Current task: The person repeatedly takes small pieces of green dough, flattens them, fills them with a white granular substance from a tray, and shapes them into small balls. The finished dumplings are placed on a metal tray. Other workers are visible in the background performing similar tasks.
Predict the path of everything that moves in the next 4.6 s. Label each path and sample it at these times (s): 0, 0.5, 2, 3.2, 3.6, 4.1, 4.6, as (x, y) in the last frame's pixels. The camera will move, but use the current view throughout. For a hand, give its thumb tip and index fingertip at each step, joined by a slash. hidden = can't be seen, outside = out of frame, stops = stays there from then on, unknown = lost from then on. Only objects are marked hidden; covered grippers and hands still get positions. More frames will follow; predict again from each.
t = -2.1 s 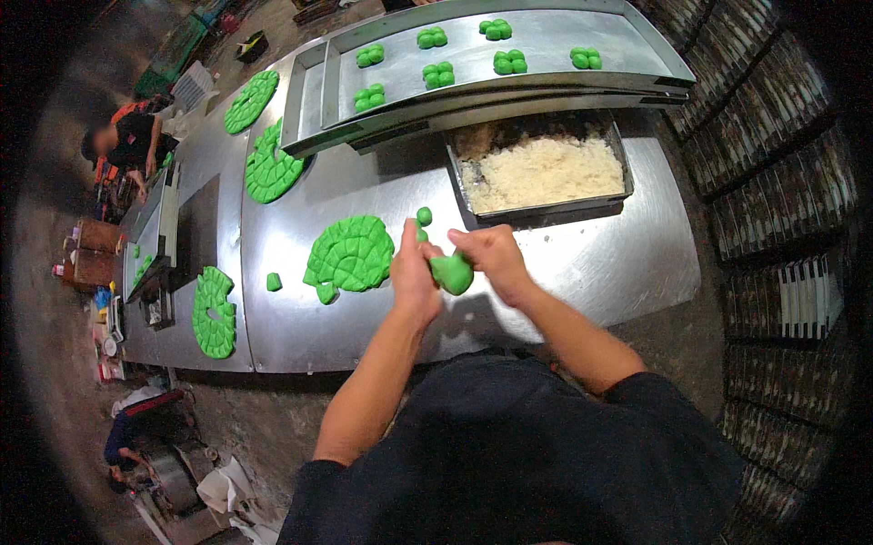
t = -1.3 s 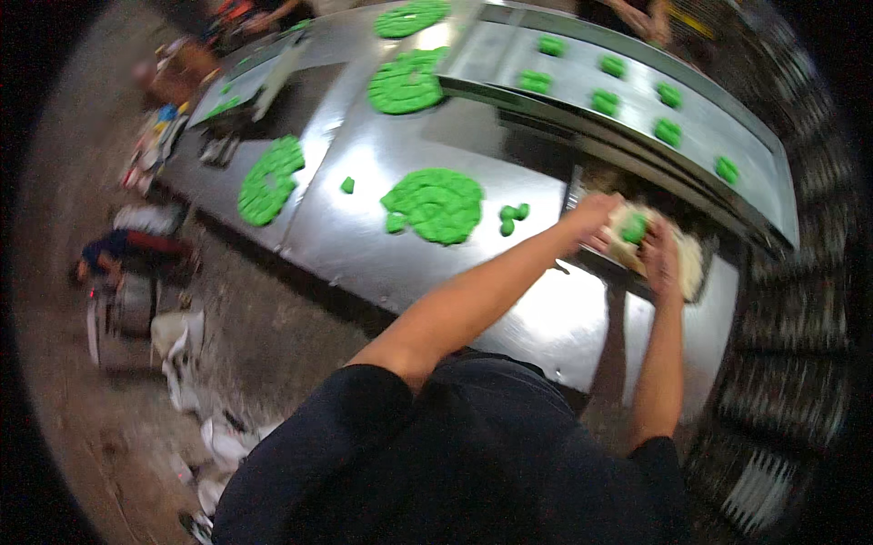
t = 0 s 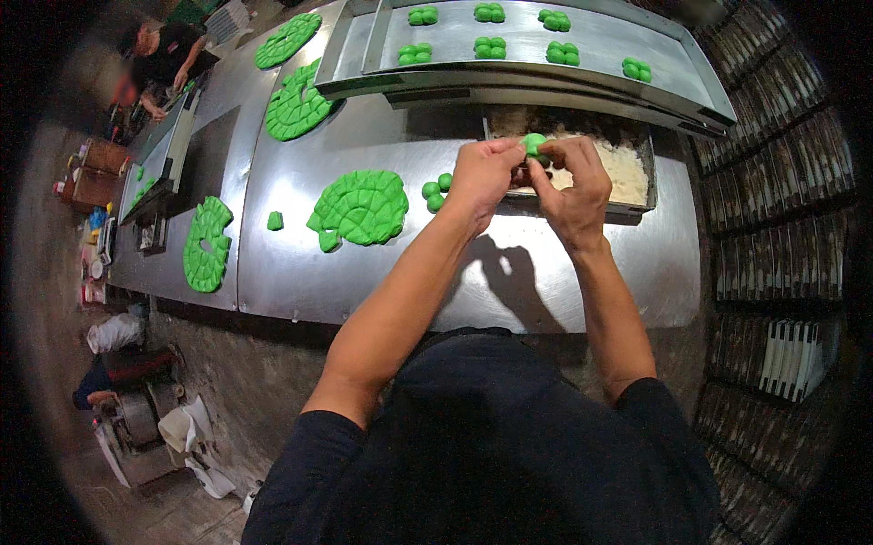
green dough piece: (533, 146) (523, 265) (467, 222) (711, 89) (702, 91) (691, 94) (691, 94)
cluster of green dough balls: (436, 191) (436, 191) (436, 191) (705, 87) (697, 87) (686, 88) (686, 88)
green dough piece: (327, 241) (327, 241) (345, 274) (459, 229) (459, 231) (459, 227) (525, 161)
left hand: (525, 142)/(537, 144) (446, 251)/(456, 243) (352, 273)/(349, 262) (468, 244)/(473, 226) (467, 247)/(472, 229) (466, 241)/(471, 227) (511, 143)/(521, 150)
right hand: (537, 170)/(542, 153) (523, 249)/(517, 240) (463, 220)/(468, 215) (700, 89)/(705, 79) (674, 79)/(672, 66) (609, 65)/(607, 53) (554, 110)/(542, 155)

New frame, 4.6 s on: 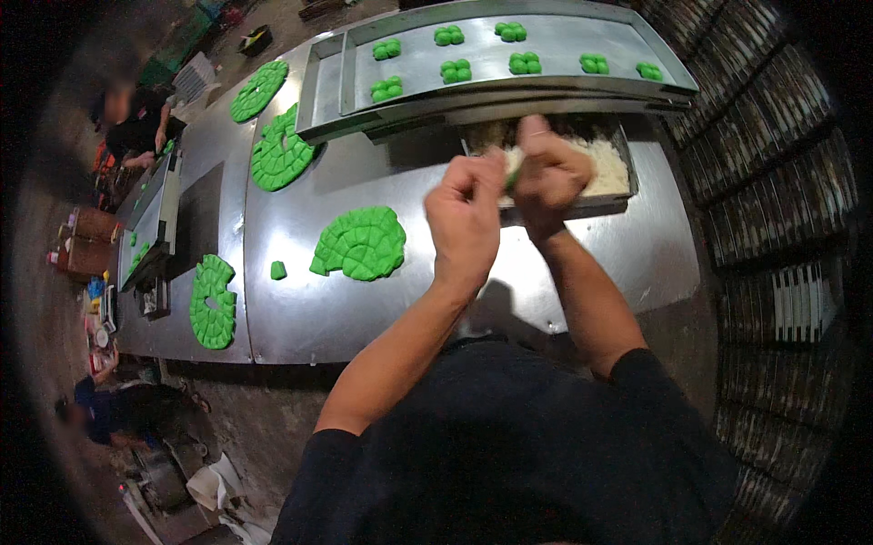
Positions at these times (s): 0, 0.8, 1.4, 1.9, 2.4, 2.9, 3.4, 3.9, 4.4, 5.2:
green dough piece: (510, 177) (561, 166) (526, 174) (527, 147) (505, 153) (487, 268) hidden hidden hidden hidden
green dough piece: (319, 264) (319, 264) (319, 264) (319, 264) (319, 264) (319, 264) (322, 265) (331, 299) (370, 316) (370, 331)
left hand: (494, 161)/(504, 166) (468, 239)/(478, 248) (513, 153)/(523, 161) (523, 145)/(521, 141) (492, 153)/(505, 148) (475, 271)/(488, 247) (333, 265)/(327, 255) (339, 301)/(332, 297) (379, 318)/(370, 312) (378, 332)/(374, 323)
right hand: (528, 125)/(523, 167) (565, 172)/(564, 162) (535, 170)/(538, 160) (533, 166)/(538, 155) (506, 173)/(512, 159) (477, 248)/(469, 237) (453, 262)/(450, 254) (472, 267)/(469, 261) (466, 296)/(460, 286) (489, 309)/(488, 302)

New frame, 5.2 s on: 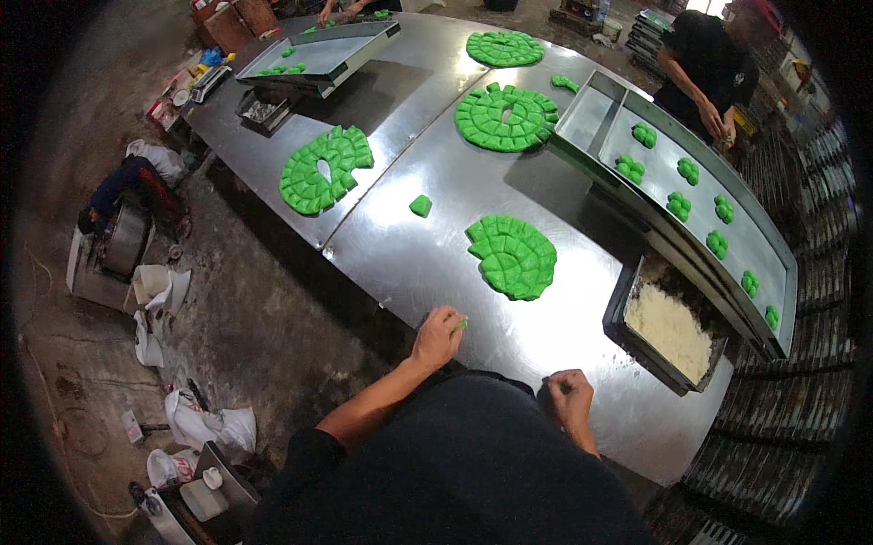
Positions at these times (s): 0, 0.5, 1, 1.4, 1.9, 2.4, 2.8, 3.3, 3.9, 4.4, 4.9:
green dough piece: (460, 324) (521, 326) (599, 352) (643, 311) (648, 312) (673, 312) (679, 302) (628, 347) hidden hidden hidden
green dough piece: hidden hidden hidden hidden hidden hidden hidden (490, 245) (482, 233) (440, 250) (497, 317)
left hand: (460, 329)/(464, 319) (519, 327)/(520, 317) (614, 280)/(607, 313) (569, 317)/(569, 332) (656, 286)/(647, 300) (671, 309)/(676, 303) (681, 296)/(684, 290) (631, 344)/(642, 316) (468, 230)/(471, 216) (438, 248)/(439, 244) (474, 309)/(472, 296)
right hand: (552, 384)/(555, 379) (555, 304)/(556, 304) (625, 323)/(611, 347) (647, 317)/(649, 312) (671, 306)/(660, 307) (675, 322)/(682, 320) (680, 327)/(692, 318) (646, 345)/(649, 330) (571, 351)/(571, 350) (577, 366)/(575, 363) (545, 360)/(549, 352)

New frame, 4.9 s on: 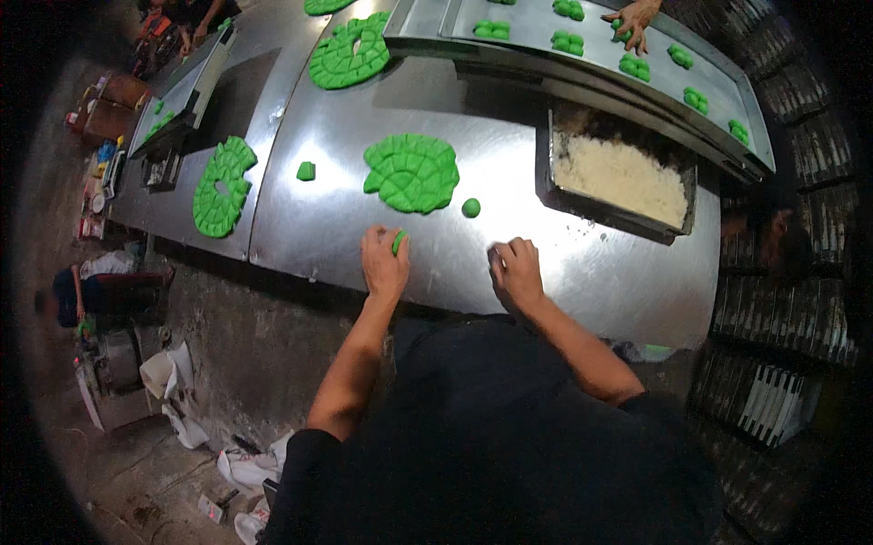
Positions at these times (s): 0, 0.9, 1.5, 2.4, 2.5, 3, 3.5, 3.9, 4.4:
green dough piece: hidden (542, 257) (480, 209) (483, 202) stops
green dough piece: (398, 241) (388, 241) (387, 246) (635, 195) (604, 203) (653, 149) (625, 168) (675, 156) (707, 154)
left hand: (402, 243)/(394, 231) (407, 249)/(407, 240) (409, 255)/(406, 240) (503, 138)/(519, 178) (491, 155)/(510, 188) (503, 210)/(509, 223) (579, 137)/(585, 160) (617, 145)/(619, 140) (641, 128)/(642, 134)
right hand: (498, 261)/(498, 252) (535, 250)/(538, 247) (471, 206)/(478, 190) (546, 176)/(538, 194) (544, 190)/(534, 202) (635, 160)/(639, 152) (594, 171)/(592, 168) (627, 162)/(637, 152) (643, 152)/(655, 147)

